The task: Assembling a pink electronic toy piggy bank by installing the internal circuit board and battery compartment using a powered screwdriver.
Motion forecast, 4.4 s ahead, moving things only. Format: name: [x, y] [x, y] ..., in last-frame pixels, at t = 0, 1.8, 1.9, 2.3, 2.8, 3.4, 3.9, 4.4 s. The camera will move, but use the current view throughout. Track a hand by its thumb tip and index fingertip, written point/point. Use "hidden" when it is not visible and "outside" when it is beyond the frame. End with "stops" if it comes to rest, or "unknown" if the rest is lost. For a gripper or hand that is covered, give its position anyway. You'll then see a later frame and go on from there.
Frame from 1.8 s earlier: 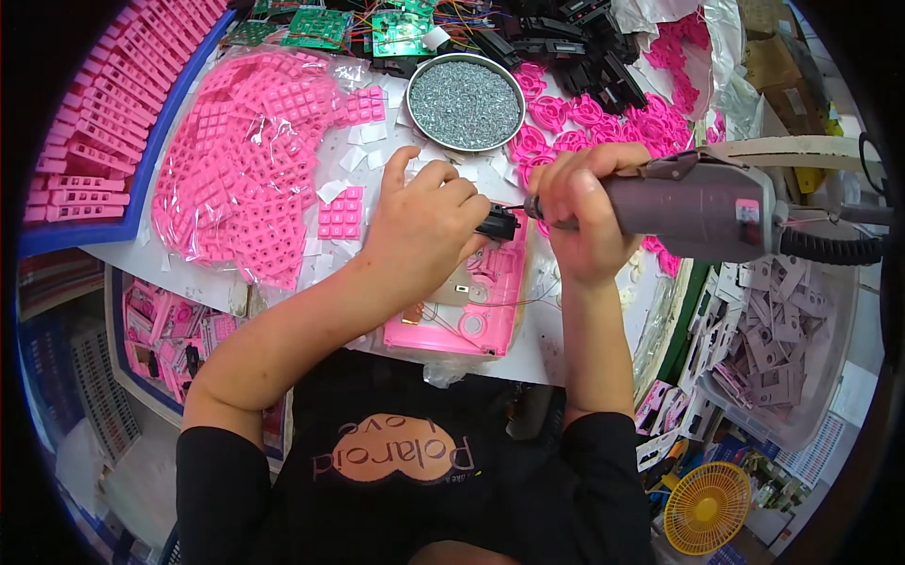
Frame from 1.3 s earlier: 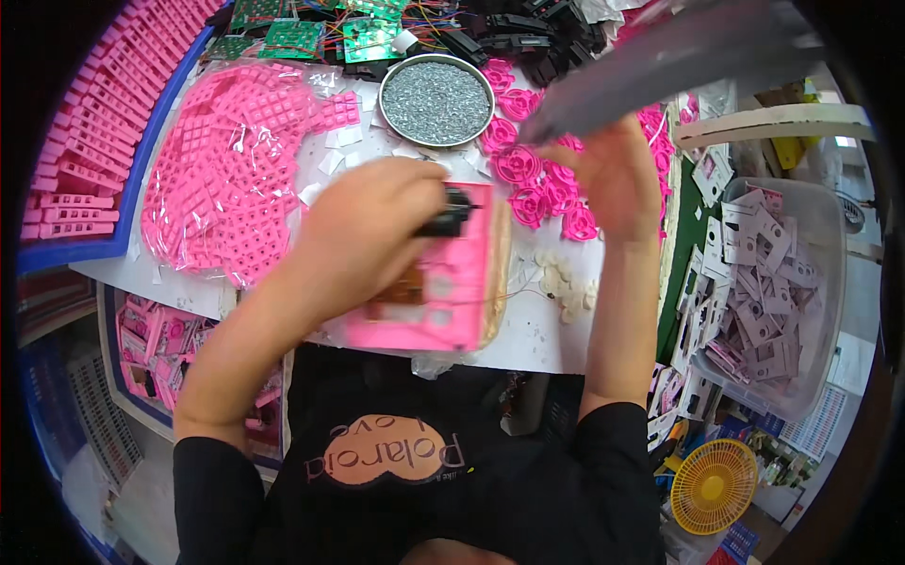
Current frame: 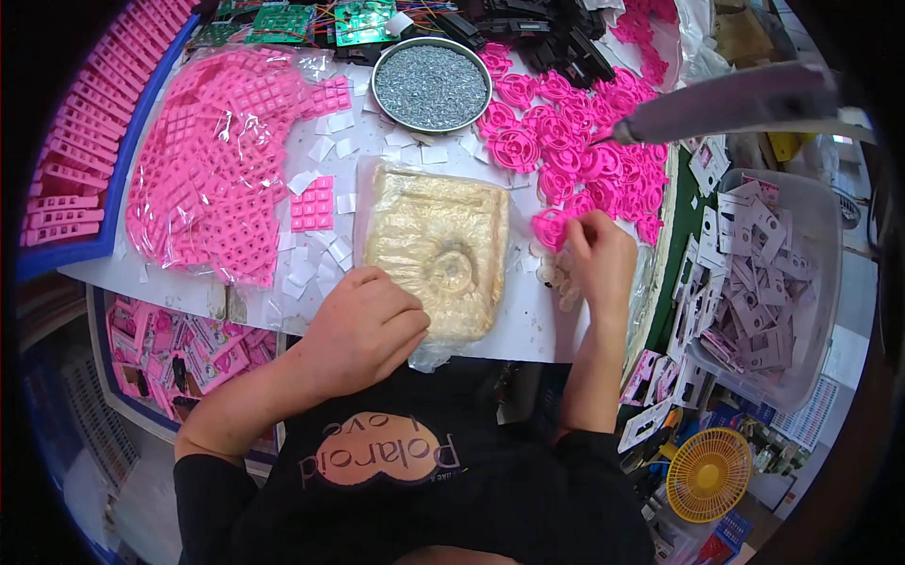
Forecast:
pink piggy bank front panel: hidden hidden hidden [358, 236] [441, 250] [426, 240] [431, 235] [408, 244]
Hello Kitty printed card: hidden [702, 268] [689, 262] [720, 236] [418, 364] [386, 248] [390, 259] [373, 265]
pink ring-shaped dial: [554, 229] [452, 271] stops
right hand: [569, 220]/[574, 225] [688, 256]/[693, 255] [677, 257]/[686, 252] [740, 243]/[748, 225] [463, 355]/[420, 333] [417, 309]/[410, 237] [445, 286]/[415, 255] [401, 321]/[394, 286]

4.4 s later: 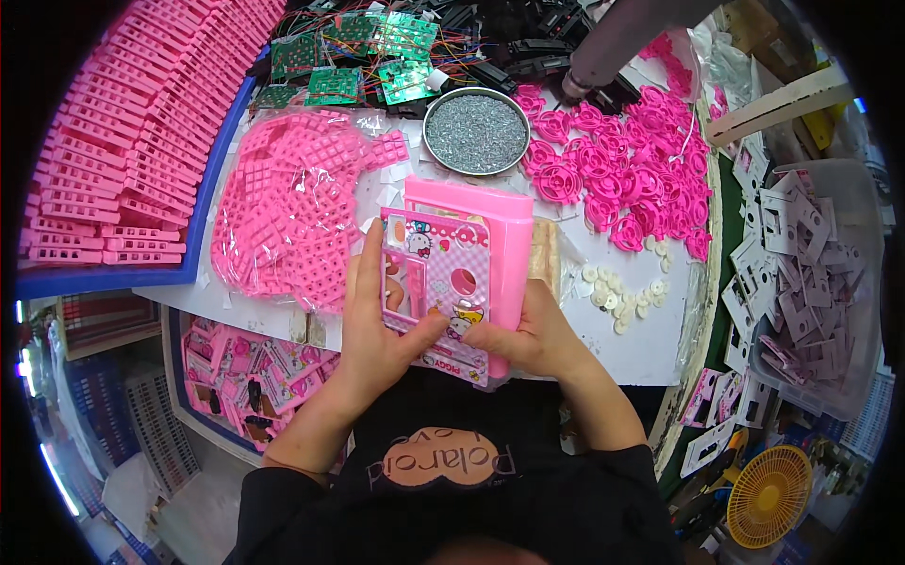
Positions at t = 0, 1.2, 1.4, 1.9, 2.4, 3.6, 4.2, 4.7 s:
pink piggy bank front panel: [467, 275] [448, 267] [455, 259] [479, 229] [493, 236] [492, 281] stops
Hello Kitty printed card: [436, 294] [438, 286] [442, 278] [466, 245] [485, 260] hidden hidden hidden
left hand: [439, 319]/[374, 232] [367, 234]/[374, 215] [362, 225]/[381, 225] [368, 222]/[406, 249] [399, 202]/[413, 221] [475, 333]/[502, 303] [480, 331]/[500, 300] [506, 365]/[503, 357]
right hand: [460, 340]/[456, 313] [482, 352]/[482, 270] [485, 344]/[487, 264] [491, 329]/[506, 251] [515, 334]/[520, 256] [631, 231]/[629, 214] [592, 272]/[591, 258] [519, 355]/[518, 339]

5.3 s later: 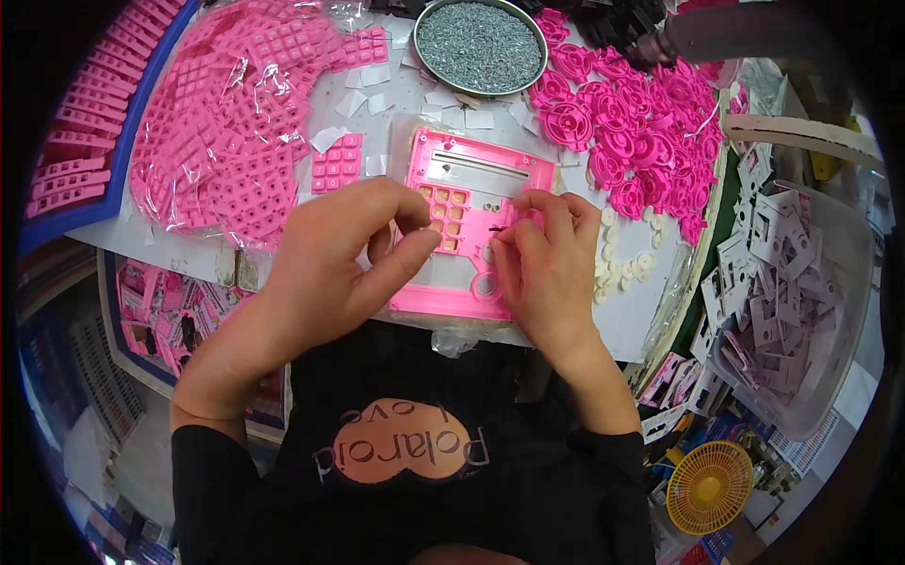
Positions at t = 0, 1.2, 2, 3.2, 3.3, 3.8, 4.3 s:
gray electric screwdriver: [742, 31] [784, 235] [708, 322] [766, 60] stops
pink keypad button sheet: [337, 162] [337, 162] [337, 162] [435, 243] [455, 289] [435, 218] hidden
left hand: [420, 241]/[421, 226] [494, 189]/[492, 176] [473, 286]/[488, 248] [394, 294]/[396, 254] [383, 321]/[396, 288] [271, 202]/[273, 181] outside
right hand: [503, 244]/[516, 233] [690, 235]/[719, 88] [580, 293]/[602, 219] [476, 254]/[492, 184] [463, 268]/[454, 237] [439, 255]/[447, 183] [415, 319]/[433, 210]

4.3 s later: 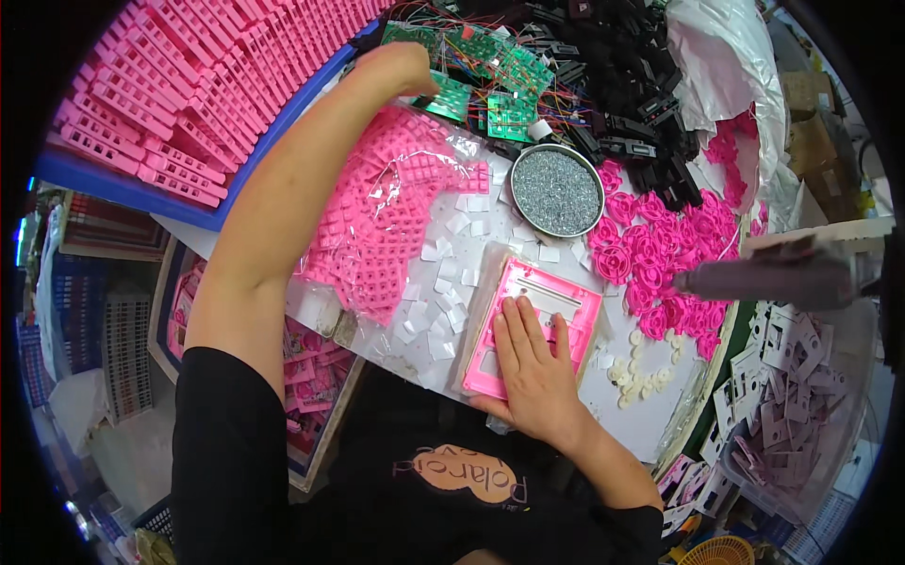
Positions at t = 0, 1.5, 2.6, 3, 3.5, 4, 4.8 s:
green and brown wired circuit board: [444, 96] [459, 308] [445, 341] [509, 426] [493, 392] [521, 354] [510, 328]
left hand: [434, 83]/[403, 81] [440, 324]/[461, 290] [429, 349]/[439, 333] [485, 423]/[502, 412] [468, 398]/[484, 384] [470, 424]/[491, 386] [472, 367]/[486, 338]
right hand: [474, 399]/[504, 318] [543, 323]/[532, 315] [557, 434]/[548, 421] [528, 482]/[526, 362] [532, 398]/[506, 372] [532, 329]/[530, 317] [518, 310]/[514, 293]

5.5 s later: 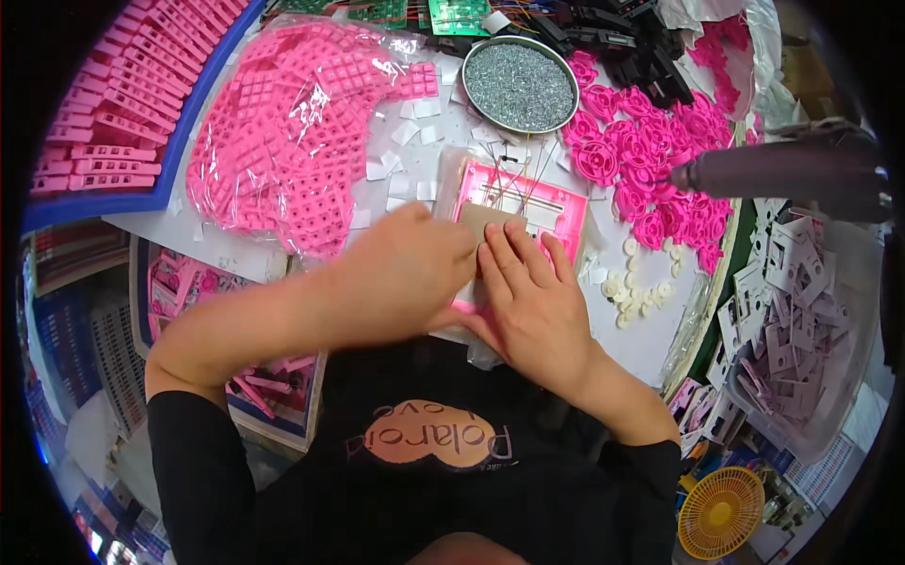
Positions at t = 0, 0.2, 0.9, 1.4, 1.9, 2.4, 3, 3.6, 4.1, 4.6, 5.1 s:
gray electric screwdriver: [785, 169] [785, 169] [733, 32] [781, 351] [747, 377] [730, 370] [682, 262] [724, 335] [677, 288] [628, 336] [722, 341]
pink piggy bank front panel: [515, 243] [515, 243] [515, 243] [515, 243] [515, 243] [515, 243] [509, 252] [510, 248] [491, 253] stops
left hand: [455, 304]/[475, 257] [497, 96]/[497, 85] [511, 75]/[504, 65] [493, 297]/[479, 294] [481, 300]/[483, 295] [485, 313]/[473, 305] [475, 296]/[462, 286] [491, 282]/[489, 273] [489, 79]/[483, 78] [504, 73]/[499, 73] [468, 274]/[469, 266]
right hand: [472, 313]/[488, 247] [469, 313]/[485, 249] [708, 29]/[689, 2] [690, 373]/[703, 259] [651, 428]/[674, 318] [622, 408]/[636, 320] [557, 238]/[573, 208] [632, 372]/[619, 282] [568, 290]/[566, 230] [492, 319]/[512, 289] [604, 373]/[592, 288]

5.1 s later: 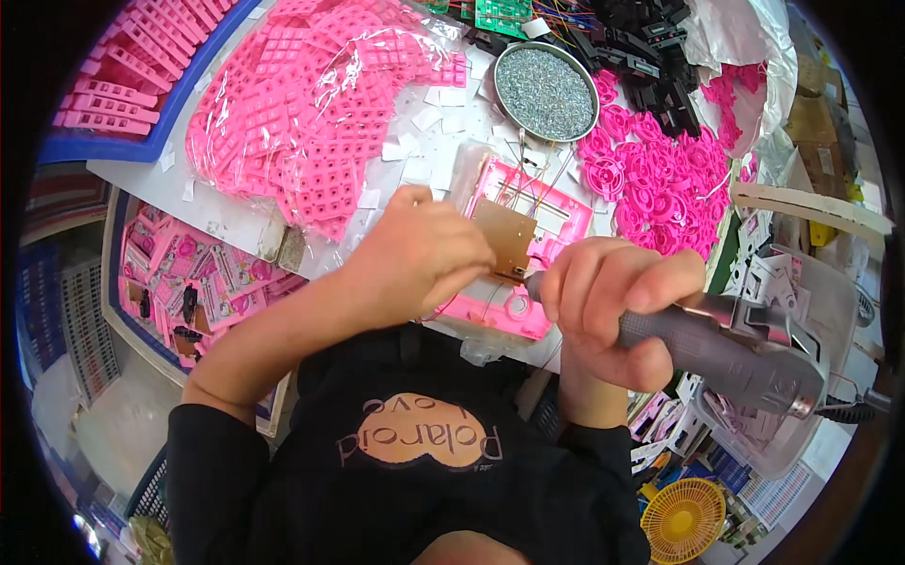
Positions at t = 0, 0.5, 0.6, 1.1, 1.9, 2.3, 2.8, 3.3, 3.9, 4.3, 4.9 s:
gray electric screwdriver: [721, 353] [695, 293] [679, 259] [652, 194] [804, 144] stops
left hand: [477, 269]/[480, 260] [465, 284]/[466, 259] [460, 310]/[461, 285] [473, 333]/[478, 318] [468, 276]/[474, 260] [475, 269]/[484, 257] [471, 269]/[476, 260] [473, 273]/[478, 262] [476, 265]/[476, 262] [482, 279]/[489, 262] [471, 273]/[484, 257]
right hand: [634, 371]/[633, 295] [587, 271]/[589, 218] [564, 234]/[568, 194] [513, 194]/[526, 156] [500, 264]/[500, 252] [507, 267]/[509, 259] [506, 265]/[508, 247] [507, 261]/[513, 244] [490, 294]/[498, 287] [491, 307]/[493, 292] [482, 306]/[476, 291]

